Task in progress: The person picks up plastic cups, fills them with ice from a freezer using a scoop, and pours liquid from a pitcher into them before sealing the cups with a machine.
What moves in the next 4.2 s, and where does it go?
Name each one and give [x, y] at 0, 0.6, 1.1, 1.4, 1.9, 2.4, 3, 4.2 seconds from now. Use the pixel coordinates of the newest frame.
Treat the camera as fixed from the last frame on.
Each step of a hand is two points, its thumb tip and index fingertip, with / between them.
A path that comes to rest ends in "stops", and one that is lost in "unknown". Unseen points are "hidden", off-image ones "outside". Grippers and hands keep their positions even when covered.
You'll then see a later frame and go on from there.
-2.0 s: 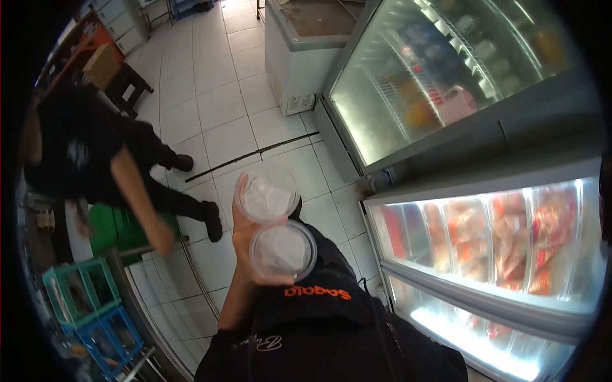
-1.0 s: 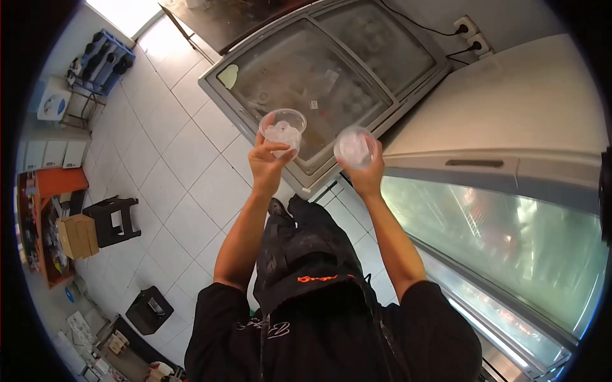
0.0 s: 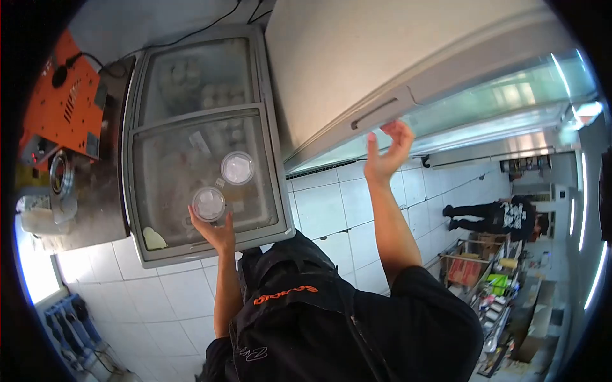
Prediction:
glass refrigerator door: [440, 119] [442, 122] [472, 211] [468, 206] [467, 188] stops
clear plastic measuring pitcher: hidden hidden hidden hidden hidden hidden [348, 150] [264, 165]
left hand: [228, 214]/[188, 205] [223, 245]/[184, 246] [285, 227]/[287, 209] [289, 219]/[293, 204] [305, 232]/[308, 219] [273, 277]/[267, 269] [255, 266]/[249, 256] [183, 272]/[171, 265]
right hand: [368, 133]/[398, 122] [371, 129]/[413, 123] [368, 240]/[385, 242] [383, 248]/[400, 259] [385, 241]/[384, 248] [322, 107]/[326, 102] [367, 163]/[367, 165] [283, 169]/[306, 166]

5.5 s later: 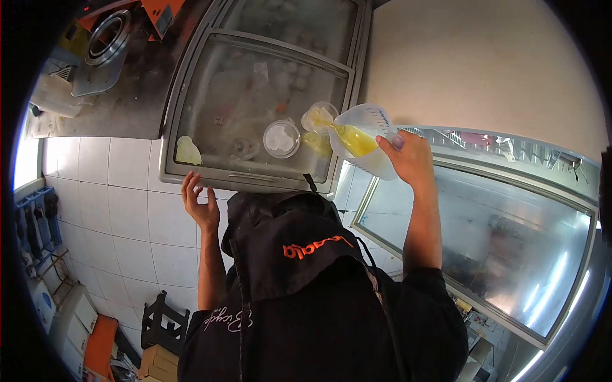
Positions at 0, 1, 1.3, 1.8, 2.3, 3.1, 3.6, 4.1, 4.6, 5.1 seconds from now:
clear plastic cup with ice: [281, 139] [281, 139] [281, 139] [281, 139] [281, 139] [281, 139] [281, 139] [281, 139] [114, 179] hidden
clear plastic cup with ice: [320, 118] [320, 118] [320, 118] [320, 118] [320, 118] [320, 118] [320, 118] [311, 114] [209, 147] hidden
glass refrigerator door: [483, 234] [483, 234] [483, 234] [483, 234] [483, 234] [469, 253] [455, 218] [470, 186] stops
clear plastic measuring pitcher: [364, 139] [426, 161] hidden hidden hidden [437, 164] hidden hidden hidden hidden
left hand: [208, 188]/[200, 174] [244, 203]/[237, 189] [287, 215]/[282, 203] [295, 203]/[278, 189] [335, 206]/[341, 194] [269, 263]/[266, 255] [234, 273]/[219, 264] [277, 158]/[287, 117] [114, 196]/[109, 153] unknown
right hand: [378, 141]/[399, 150] [416, 174]/[410, 173] [415, 127]/[409, 128] [381, 161]/[389, 159] [462, 289]/[464, 279] [437, 272]/[448, 272] [429, 190]/[457, 209] [296, 127]/[323, 94] [183, 163]/[200, 119] unknown

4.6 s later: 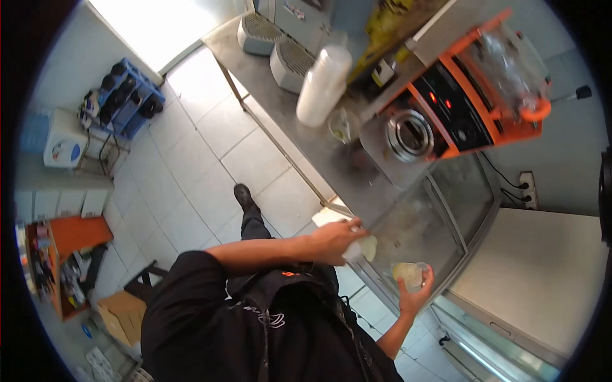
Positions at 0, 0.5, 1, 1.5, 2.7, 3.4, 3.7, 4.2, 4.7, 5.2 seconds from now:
clear plastic cup with ice: [352, 248] [224, 64] [208, 31] [195, 22] [196, 41] stops
clear plastic cup with ice: [410, 275] [262, 75] [315, 38] hidden [323, 31] [322, 30] [322, 29] [320, 29] [321, 29] [314, 32]
left hand: [342, 259]/[367, 232] [221, 73]/[227, 46] [203, 39]/[217, 14] [183, 20]/[212, 11] [184, 41]/[213, 28] [190, 41]/[218, 26] stops
right hand: [398, 277]/[428, 265] [244, 72]/[289, 67] [306, 23]/[333, 31] [310, 24]/[341, 34] [309, 24]/[338, 37] [307, 24]/[337, 36] [308, 26]/[338, 37] [307, 26]/[337, 37] [307, 24]/[338, 37] [299, 28]/[331, 38]

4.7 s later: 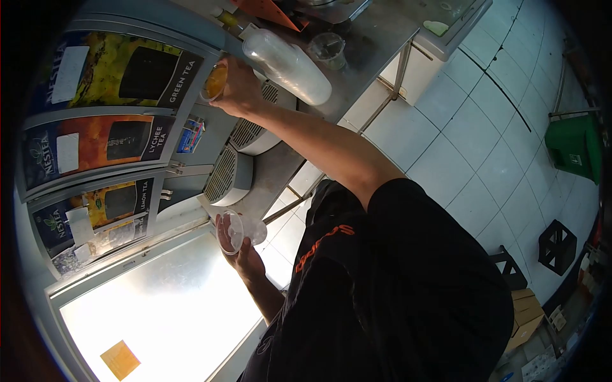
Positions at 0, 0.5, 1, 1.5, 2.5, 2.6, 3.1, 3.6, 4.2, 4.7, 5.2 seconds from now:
clear plastic cup with ice: [240, 232] [239, 231] [229, 226] [244, 154] [229, 84] stops
clear plastic cup with ice: [216, 80] [221, 86] [253, 168] [266, 173] [260, 173] stops
left hand: [247, 239]/[219, 217] [245, 239]/[218, 216] [233, 238]/[208, 213] [251, 154]/[222, 139] [238, 72]/[218, 70] stops
right hand: [211, 102]/[223, 64] [216, 108]/[225, 70] [257, 186]/[247, 155] [274, 180]/[266, 152] [405, 253]/[414, 218] [403, 254]/[417, 216] [398, 259]/[412, 219] stops

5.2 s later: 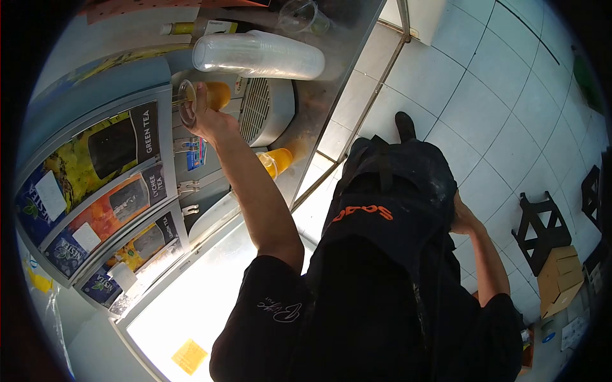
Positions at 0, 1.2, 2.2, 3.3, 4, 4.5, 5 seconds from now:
clear plastic cup with ice: [204, 99] [204, 99] [203, 99] [329, 159] outside outside outside
left hand: [204, 85]/[187, 90] [204, 86]/[185, 92] [205, 85]/[182, 94] [352, 173]/[300, 146] outside [407, 145]/[389, 138] [439, 195]/[431, 189]
right hand: [434, 228]/[448, 185] [435, 234]/[449, 185] [438, 230]/[451, 187] [335, 211]/[303, 145] unknown

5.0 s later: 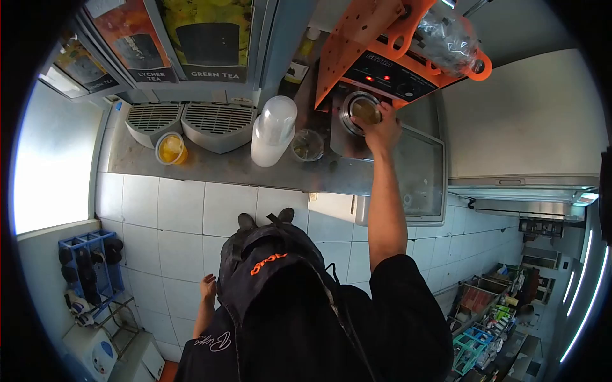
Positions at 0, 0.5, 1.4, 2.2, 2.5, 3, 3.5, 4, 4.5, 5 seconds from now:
clear plastic cup with ice: [363, 112] [362, 113] [362, 113] [362, 113] [362, 113] [362, 113] [362, 113] [357, 100] hidden hidden
metal sliding cup tray of the sealer: [356, 120] [356, 120] [352, 132] [353, 133] [351, 133] [351, 133] [351, 133] [355, 109] [362, 95] [363, 88]
roll of clear sealing film: [446, 40] [446, 40] [446, 40] [428, 27] [423, 29] [422, 36] [440, 25] [451, 27] stops
sealer lever with black grip: hidden [492, 0] hidden hidden hidden hidden hidden hidden [532, 34] [535, 28]
left hand: [214, 281]/[212, 272] [247, 235]/[248, 223] [353, 168]/[348, 158] [351, 164]/[350, 165] [350, 163]/[349, 164] [349, 163]/[348, 163] [349, 163]/[347, 163] [353, 133]/[351, 135] [354, 108]/[351, 110] [356, 104]/[353, 106]
right hand: [353, 119]/[382, 103] [447, 106]/[469, 103] [424, 43]/[429, 4] [407, 46]/[448, 16] [396, 52]/[445, 24] [394, 67]/[434, 47] [418, 68]/[442, 38] [502, 40]/[535, 37] outside [532, 26]/[516, 20]

